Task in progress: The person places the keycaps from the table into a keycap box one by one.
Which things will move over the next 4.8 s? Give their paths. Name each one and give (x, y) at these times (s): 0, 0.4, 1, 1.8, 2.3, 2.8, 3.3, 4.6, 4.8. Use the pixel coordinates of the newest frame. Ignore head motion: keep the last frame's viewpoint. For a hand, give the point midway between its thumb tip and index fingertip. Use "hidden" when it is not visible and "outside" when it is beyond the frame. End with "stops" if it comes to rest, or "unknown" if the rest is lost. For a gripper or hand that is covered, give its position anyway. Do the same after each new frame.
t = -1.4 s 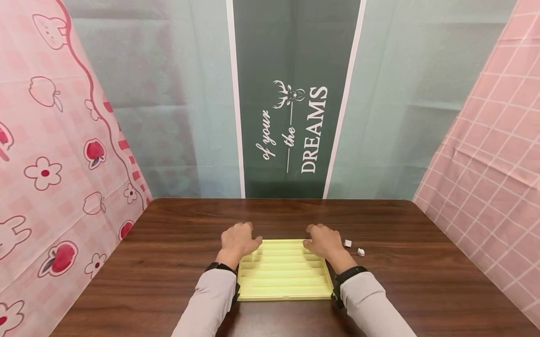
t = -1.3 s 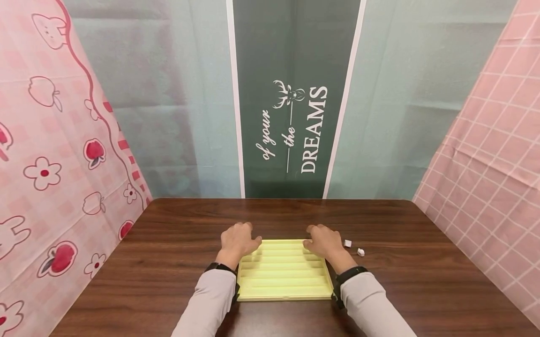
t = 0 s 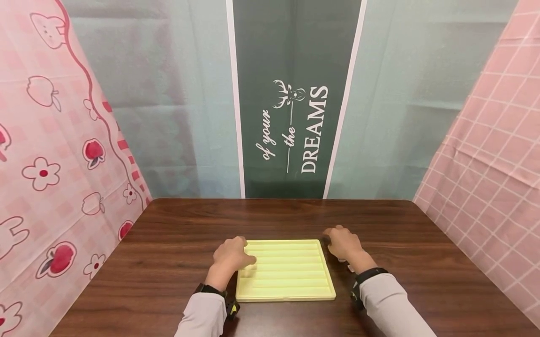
left hand: (254, 255) (251, 263) (246, 270) (244, 277) (245, 281) stops
right hand: (333, 242) (339, 244) (345, 244) (350, 246) (350, 247) (351, 247) (350, 243) (348, 249) (347, 249)

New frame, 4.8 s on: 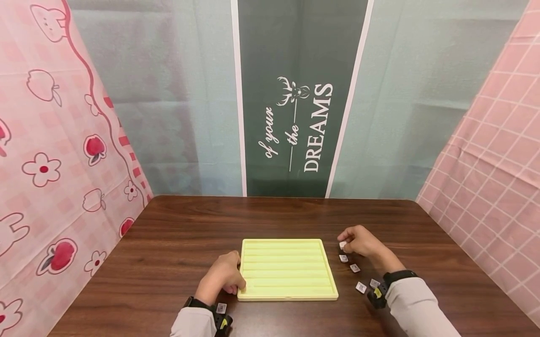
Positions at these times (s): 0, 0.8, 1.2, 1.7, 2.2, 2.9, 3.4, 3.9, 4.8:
small white keycap: (343, 245) (336, 242) (336, 243) (333, 242) (325, 241) (315, 243) (308, 246) (301, 248) (285, 250)
right hand: (350, 249) (343, 245) (343, 246) (340, 245) (332, 245) (322, 247) (316, 250) (308, 252) (293, 255)

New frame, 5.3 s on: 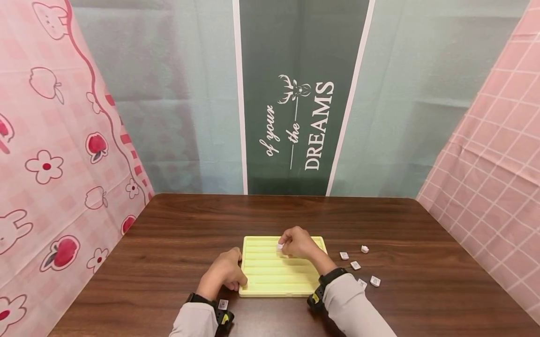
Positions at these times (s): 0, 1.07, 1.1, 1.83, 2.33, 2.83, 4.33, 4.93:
small white keycap: (280, 247) (262, 250) (262, 250) (254, 253) (249, 253) stops
right hand: (287, 251) (270, 255) (269, 256) (261, 258) (256, 259) (255, 260) (257, 250) (272, 248)

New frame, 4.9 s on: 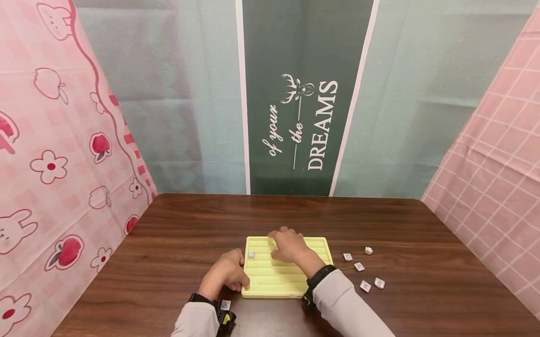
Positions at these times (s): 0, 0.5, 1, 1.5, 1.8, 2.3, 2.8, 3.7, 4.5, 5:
small white keycap: (348, 256) (348, 256) (348, 256) hidden hidden hidden hidden hidden (343, 244) (344, 243)
right hand: (275, 249) (289, 250) (302, 250) (319, 251) (331, 252) (344, 253) (349, 256) (354, 258) (349, 248) (349, 246)

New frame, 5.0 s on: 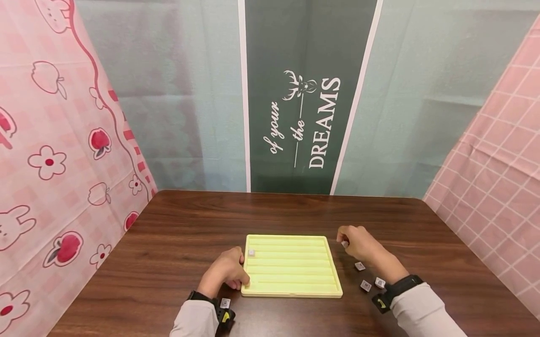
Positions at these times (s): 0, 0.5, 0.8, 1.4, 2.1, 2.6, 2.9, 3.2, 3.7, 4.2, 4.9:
small white keycap: (345, 243) (343, 247) (339, 248) (332, 247) (332, 245) (332, 246) (331, 245) (326, 246) (313, 247) (300, 249) (284, 254)
right hand: (350, 246) (348, 251) (343, 254) (336, 251) (338, 249) (338, 250) (336, 249) (332, 250) (320, 251) (306, 253) (290, 259)

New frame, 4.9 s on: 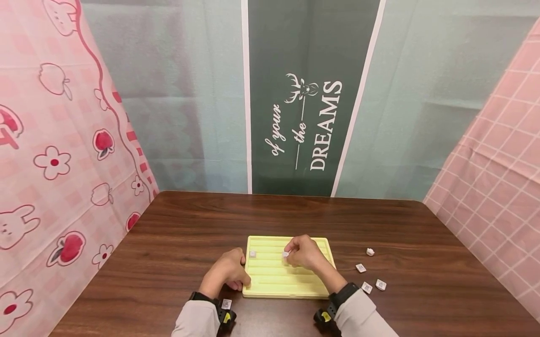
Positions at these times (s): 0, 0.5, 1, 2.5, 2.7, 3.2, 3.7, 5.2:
small white keycap: (286, 255) (278, 254) (273, 253) (260, 254) stops
right hand: (291, 260) (285, 261) (280, 260) (267, 260) (266, 260) (266, 260) (266, 255) (285, 255)

